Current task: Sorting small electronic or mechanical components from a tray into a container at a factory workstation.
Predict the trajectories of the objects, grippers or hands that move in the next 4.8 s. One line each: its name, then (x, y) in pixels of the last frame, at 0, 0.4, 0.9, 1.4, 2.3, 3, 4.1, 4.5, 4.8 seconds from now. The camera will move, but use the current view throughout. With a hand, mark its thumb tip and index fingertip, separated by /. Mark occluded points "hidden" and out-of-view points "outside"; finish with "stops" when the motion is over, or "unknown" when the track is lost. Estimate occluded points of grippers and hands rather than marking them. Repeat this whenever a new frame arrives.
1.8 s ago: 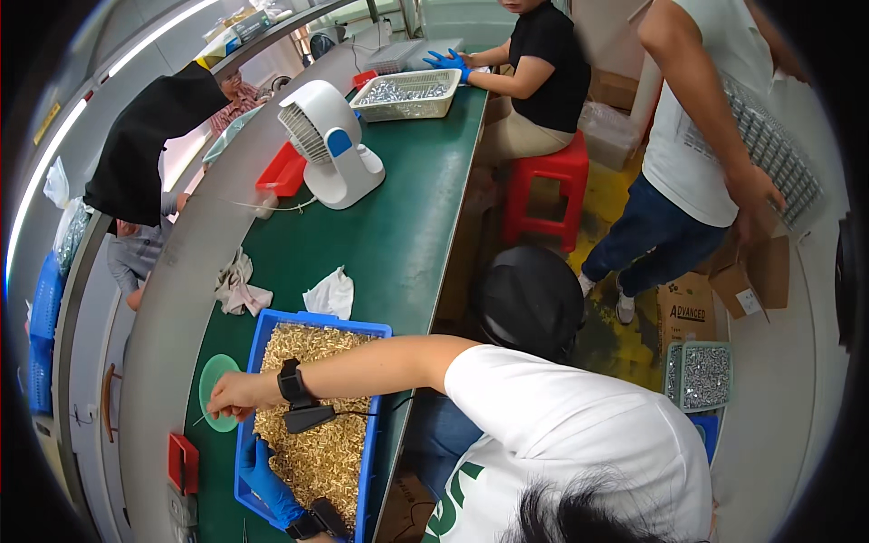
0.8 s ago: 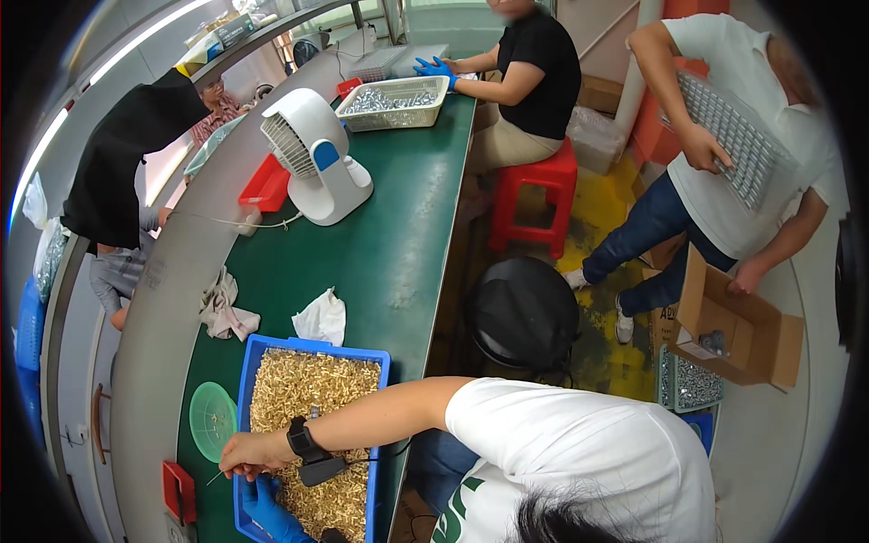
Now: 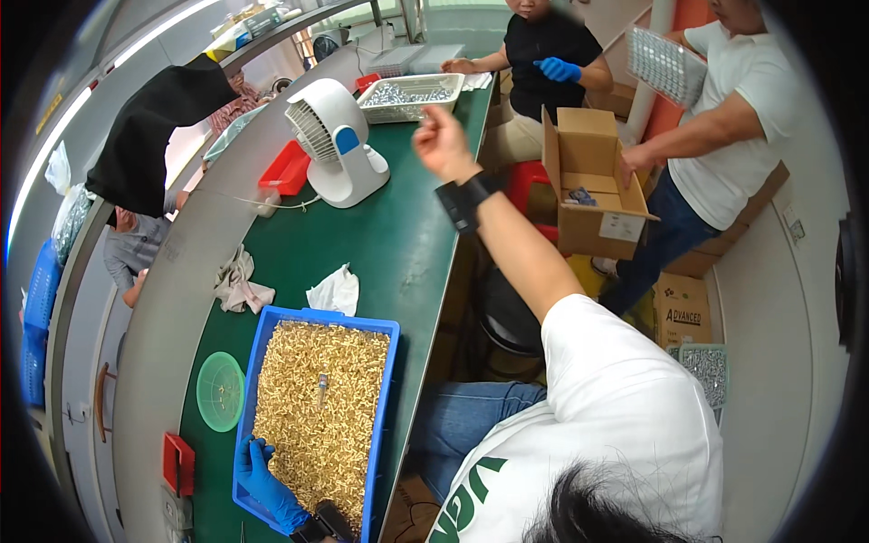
thin metal pin tool: (422, 111) (200, 358) (231, 438) (240, 440) (247, 443) (246, 444) (243, 438) (245, 420) (250, 432)
left hand: (252, 444)/(251, 436) (241, 441)/(241, 435) (224, 461)/(222, 451) (231, 461)/(227, 450) (244, 458)/(242, 453) (242, 455)/(244, 449) (249, 450)/(240, 442) (249, 435)/(249, 427) (257, 440)/(252, 431)
right hand: (429, 107)/(427, 112) (202, 342)/(210, 353) (241, 435)/(249, 436) (243, 434)/(251, 437) (251, 434)/(255, 429) (255, 439)/(257, 435) (254, 439)/(256, 436) (255, 416)/(254, 413) (258, 425)/(256, 422)

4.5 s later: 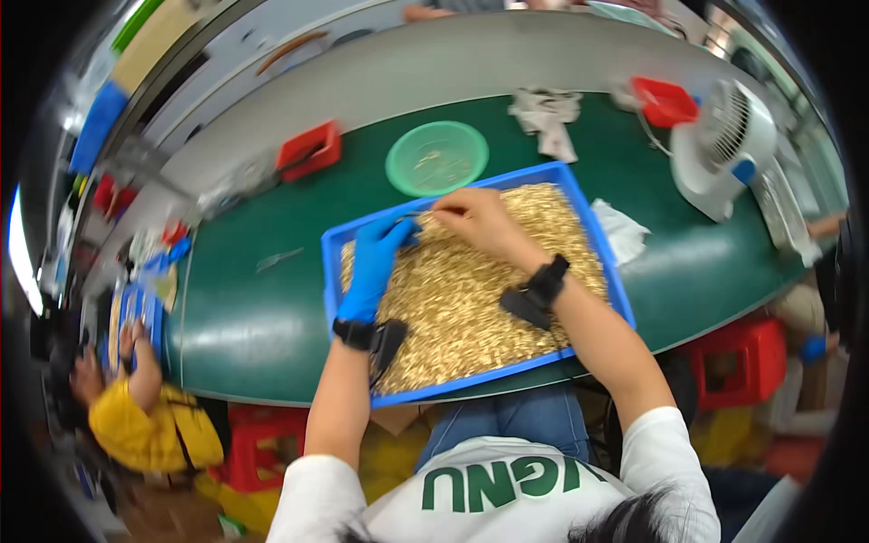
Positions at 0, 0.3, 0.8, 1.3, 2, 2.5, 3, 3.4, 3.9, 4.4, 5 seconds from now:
thin metal pin tool: (420, 213) (411, 227) (420, 224) (418, 210) (407, 227) (412, 225) (403, 210) (407, 213) (406, 232) stops
small brass sleeve: hidden hidden hidden hidden (395, 230) (401, 226) (390, 205) (394, 216) (399, 230) stops
left hand: (407, 228)/(413, 220) (404, 236)/(409, 224) (406, 243)/(408, 231) (405, 255)/(401, 241) (381, 229)/(380, 215) (389, 227)/(386, 210) (390, 238)/(381, 210) (400, 242)/(398, 230) (383, 228)/(387, 218) (383, 229)/(389, 223) (389, 230)/(394, 222)
right hand: (434, 222)/(433, 217) (428, 232)/(428, 226) (436, 234)/(437, 227) (431, 222)/(428, 218) (425, 237)/(422, 231) (430, 234)/(426, 230) (419, 227)/(417, 224) (421, 222)/(416, 218) (422, 238)/(419, 230) (424, 240)/(422, 231) (424, 225)/(408, 194)

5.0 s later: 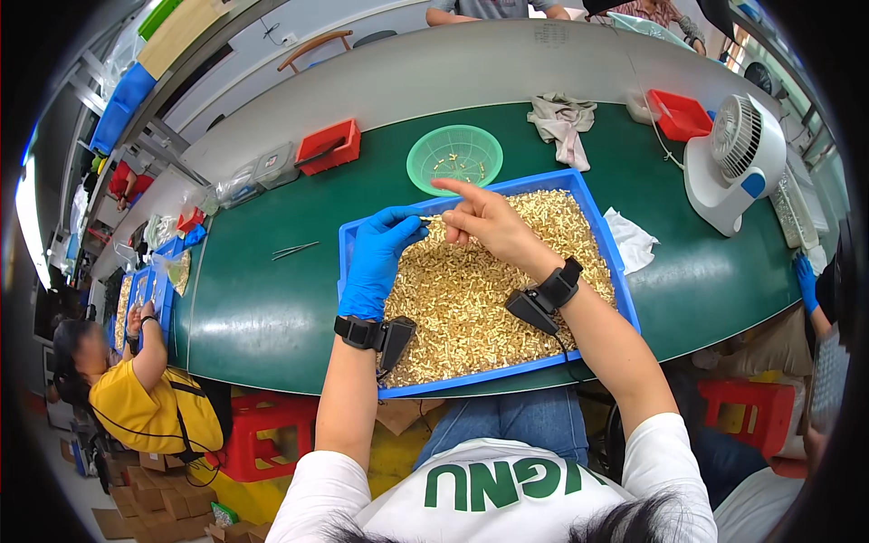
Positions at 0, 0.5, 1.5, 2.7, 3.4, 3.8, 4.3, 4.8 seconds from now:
thin metal pin tool: (433, 217) (442, 219) (471, 170) (432, 208) (437, 208) (429, 213) (426, 216) (447, 211)
left hand: (414, 217)/(420, 209) (440, 228)/(448, 225) (442, 244)/(439, 226) (411, 210)/(419, 206) (410, 208)/(415, 205) (408, 207)/(412, 205) (405, 210)/(407, 211) (437, 214)/(442, 217)
right hand: (449, 215)/(436, 183) (447, 217)/(437, 188) (487, 164)/(480, 149) (450, 213)/(447, 211) (454, 215)/(451, 213) (447, 223)/(444, 227) (442, 224)/(443, 227) (451, 216)/(451, 212)

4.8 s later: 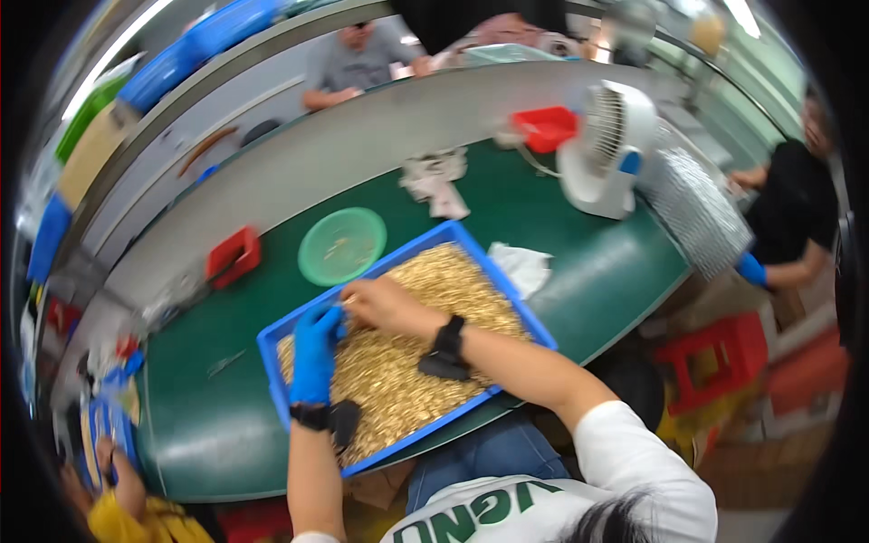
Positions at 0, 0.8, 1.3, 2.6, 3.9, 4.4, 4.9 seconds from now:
thin metal pin tool: (341, 303) (343, 297) (345, 294) (349, 291) (355, 287) (352, 289) (362, 229)
left hand: (333, 308)/(338, 309) (329, 300)/(332, 290) (329, 301)/(326, 285) (327, 293)/(335, 295) (350, 302)/(352, 303) (354, 304)/(360, 307) (332, 307)/(341, 309)
right hand: (345, 307)/(345, 302) (357, 296)/(350, 292) (358, 294)/(352, 289) (357, 290)/(355, 289) (355, 282)/(367, 293) (354, 285)/(375, 297) (370, 230)/(378, 252)

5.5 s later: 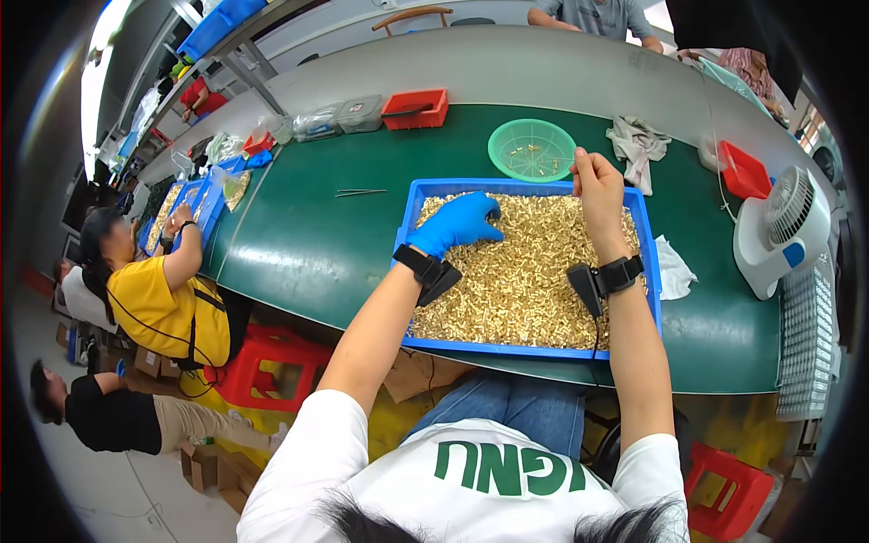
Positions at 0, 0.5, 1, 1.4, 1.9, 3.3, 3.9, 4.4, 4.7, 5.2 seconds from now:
thin metal pin tool: (576, 148) (522, 190) (513, 195) (514, 197) (530, 182) (510, 195) (511, 190) (502, 193) (503, 194) (511, 185)
left hand: (499, 227)/(497, 212) (497, 195)/(500, 194) (492, 195)/(496, 195) (493, 193)/(497, 192) (490, 204)/(486, 191) (506, 195)/(508, 182) (489, 219)/(486, 213) (482, 189)/(486, 182) (489, 194)/(491, 176) (498, 198)/(498, 174)
right hand: (579, 151)/(574, 174) (532, 187)/(534, 194) (526, 196)/(529, 196) (525, 196)/(530, 197) (535, 180)/(532, 192) (513, 199)/(515, 212) (521, 185)/(520, 206) (512, 196)/(515, 206) (514, 197)/(519, 209) (520, 191)/(523, 209)

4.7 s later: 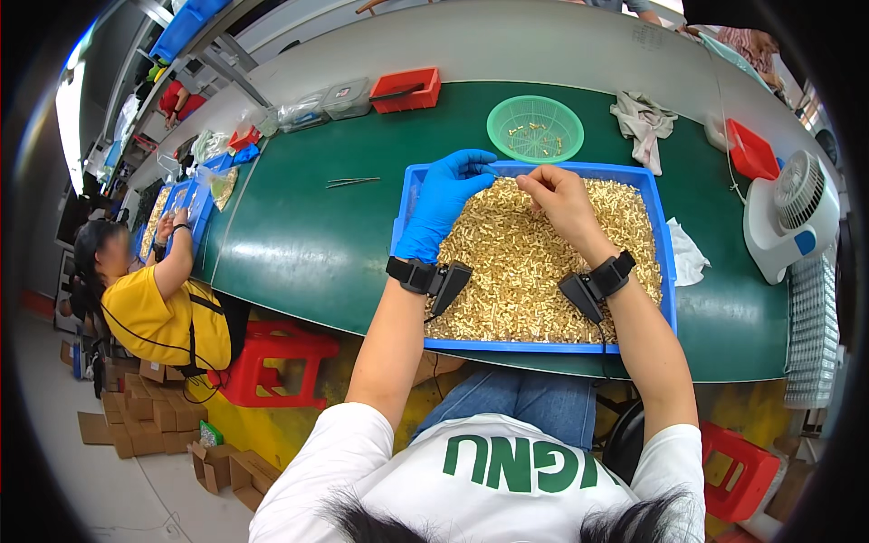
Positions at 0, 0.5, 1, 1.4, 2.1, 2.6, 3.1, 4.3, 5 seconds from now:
thin metal pin tool: (508, 176) (516, 167) (511, 172) (505, 178) (558, 152) (513, 177) (509, 176) (498, 178) (510, 175)
left hand: (493, 177)/(494, 158) (503, 182)/(502, 155) (494, 166)/(500, 164) (498, 173)/(502, 169) (533, 157)/(522, 151) (491, 180)/(494, 178) (487, 173)/(493, 165) (484, 175)/(487, 173) (480, 168)/(486, 164)
right hand: (521, 179)/(526, 191) (526, 173)/(530, 192) (521, 175)/(516, 188) (517, 185)/(514, 190) (564, 155)/(566, 158) (530, 179)/(532, 175) (524, 183)/(525, 180) (517, 184)/(516, 184) (519, 185)/(519, 187)

